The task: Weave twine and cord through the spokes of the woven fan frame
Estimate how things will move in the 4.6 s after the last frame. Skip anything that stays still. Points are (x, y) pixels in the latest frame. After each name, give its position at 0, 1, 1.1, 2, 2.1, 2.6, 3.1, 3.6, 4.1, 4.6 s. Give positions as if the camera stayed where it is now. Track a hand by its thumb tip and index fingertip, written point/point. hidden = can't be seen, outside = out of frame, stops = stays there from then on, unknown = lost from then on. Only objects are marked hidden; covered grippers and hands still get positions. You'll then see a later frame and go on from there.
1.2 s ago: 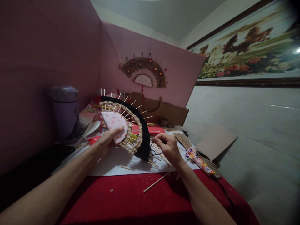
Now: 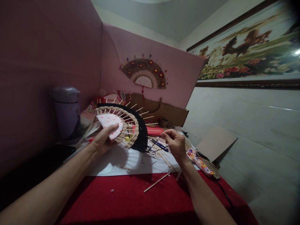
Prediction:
woven fan frame with pink center and black band: (124, 121) (126, 122) (127, 122) (130, 126) (131, 126) (133, 130) stops
black cord: (154, 145) (155, 147) (155, 147) (155, 150) (155, 151) (156, 149) hidden hidden hidden hidden
left hand: (121, 126)/(122, 124) (123, 129)/(123, 125) (123, 129)/(124, 125) (124, 129)/(127, 127) (125, 130)/(129, 128) (128, 133)/(130, 131) (125, 129)/(115, 123) (151, 165)/(152, 149) (149, 160)/(155, 149) (148, 159)/(153, 154)
right hand: (162, 133)/(162, 137) (160, 135)/(162, 138) (160, 135)/(161, 138) (155, 138)/(156, 140) (153, 138)/(154, 141) (154, 137)/(157, 140) (154, 138)/(155, 139) stops

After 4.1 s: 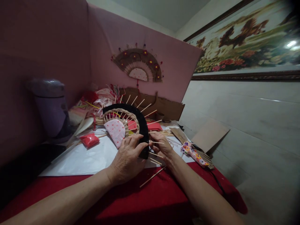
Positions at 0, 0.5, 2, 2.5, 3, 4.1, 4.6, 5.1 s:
woven fan frame with pink center and black band: (128, 126) (128, 126) (127, 124) (124, 130) (120, 131) stops
left hand: (144, 156)/(150, 145) (143, 155)/(148, 149) (129, 135)/(135, 129) (137, 134)/(134, 130) (135, 138)/(133, 132) (133, 141)/(133, 136) stops
right hand: (149, 133)/(149, 135) (149, 132)/(149, 135) (149, 132)/(150, 136) (144, 134)/(144, 139) (149, 134)/(153, 137) (157, 134)/(156, 132) (161, 132)/(161, 133) (158, 127)/(161, 128)

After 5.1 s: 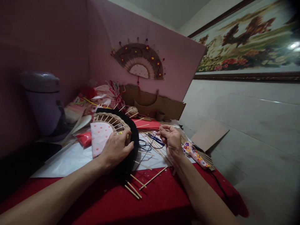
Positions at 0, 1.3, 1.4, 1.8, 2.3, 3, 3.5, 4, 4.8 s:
woven fan frame with pink center and black band: (118, 131) (121, 137) (120, 137) (119, 137) (121, 138) (127, 137) (128, 137) (130, 139) (137, 143)
black cord: (147, 146) (148, 149) (148, 148) (146, 144) (149, 141) (152, 140) (153, 140) (157, 139) (163, 142)
left hand: (132, 141)/(132, 136) (144, 148)/(140, 145) (145, 148)/(138, 144) (142, 147)/(136, 144) (143, 151)/(138, 147) (148, 156)/(142, 153) (149, 156)/(141, 154) (149, 162)/(142, 159) (155, 177)/(149, 172)
right hand: (159, 127)/(162, 128) (145, 138)/(147, 135) (144, 138)/(146, 136) (152, 133)/(154, 130) (156, 128)/(158, 126) (152, 136)/(155, 132) (152, 132)/(153, 134) (162, 125)/(163, 125) (165, 123)/(166, 123)

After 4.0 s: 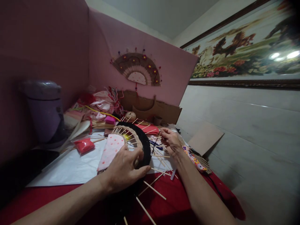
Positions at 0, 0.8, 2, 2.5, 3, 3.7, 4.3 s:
woven fan frame with pink center and black band: (129, 144) (136, 148) (134, 140) (148, 115) (156, 115) (147, 131) (144, 133)
black cord: (155, 144) (162, 147) hidden hidden hidden (114, 136) (116, 136)
left hand: (149, 167)/(142, 164) (154, 182)/(148, 176) (154, 160)/(147, 159) (172, 106)/(163, 109) (183, 109)/(177, 104) (128, 119)/(131, 113) (126, 126)/(124, 128)
right hand: (160, 130)/(161, 130) (162, 128)/(164, 128) (154, 135)/(154, 135) (149, 146)/(150, 136) (162, 126)/(156, 124) (160, 133)/(155, 133) (157, 136)/(147, 137)

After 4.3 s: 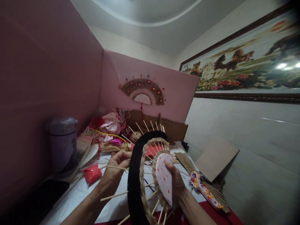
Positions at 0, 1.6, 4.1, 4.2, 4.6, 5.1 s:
woven fan frame with pink center and black band: (152, 159) (164, 154) (169, 151) (169, 152) (171, 151) (174, 151)
black cord: (126, 171) (139, 188) (146, 182) (146, 182) (148, 183) (148, 180)
left hand: (135, 159)/(132, 160) (137, 168)/(139, 167) (141, 176)/(142, 181) (141, 178)/(142, 183) (144, 183)/(149, 179) (143, 182)/(149, 171)
right hand: (165, 163)/(155, 164) (177, 155)/(178, 150) (185, 155)/(180, 152) (185, 155)/(180, 152) (187, 155)/(182, 153) (188, 156)/(181, 153)

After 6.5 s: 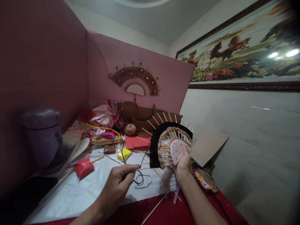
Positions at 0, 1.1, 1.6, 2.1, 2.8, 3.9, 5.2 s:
black cord: (140, 171) (142, 169) (144, 170) (144, 171) (140, 175) (138, 173) (138, 177)
left hand: (135, 171)/(142, 168) (136, 177)/(143, 173) (137, 179)/(144, 174) (139, 178)/(145, 175) (136, 166)/(136, 172) (134, 170)/(137, 171) (134, 170)/(138, 170)

